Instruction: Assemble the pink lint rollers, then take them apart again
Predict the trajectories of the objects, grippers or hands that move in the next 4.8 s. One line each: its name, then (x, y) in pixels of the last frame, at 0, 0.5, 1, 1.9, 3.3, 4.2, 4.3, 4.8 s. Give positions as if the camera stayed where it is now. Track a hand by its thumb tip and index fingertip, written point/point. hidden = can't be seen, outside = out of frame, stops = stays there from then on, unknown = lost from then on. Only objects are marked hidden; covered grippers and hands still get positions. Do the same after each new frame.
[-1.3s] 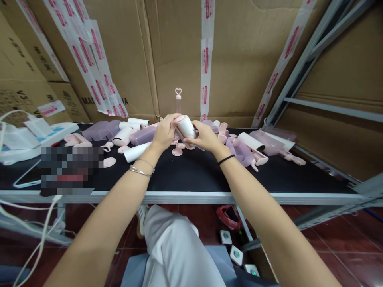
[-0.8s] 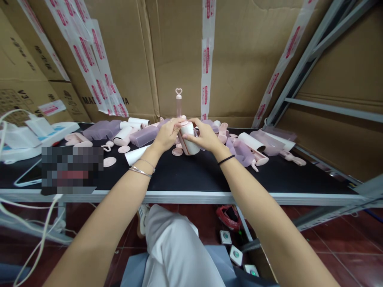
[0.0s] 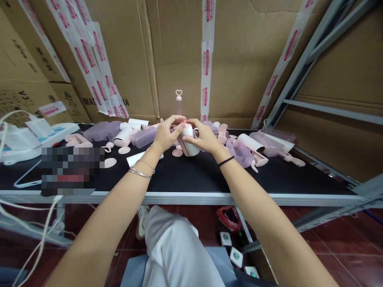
left hand: (187, 124)/(185, 121) (184, 123)/(186, 122) (185, 123)/(186, 122) (179, 119)/(184, 122) (178, 119)/(183, 122) (180, 118)/(184, 121) (179, 118)/(183, 121) (187, 126)/(187, 125)

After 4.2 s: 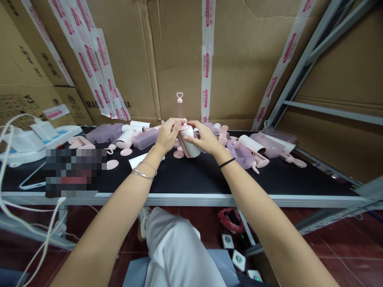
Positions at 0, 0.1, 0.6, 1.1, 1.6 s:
left hand: (181, 121)/(185, 123) (181, 121)/(185, 123) (189, 128)/(189, 127) (188, 128)/(189, 129) (186, 125)/(187, 125)

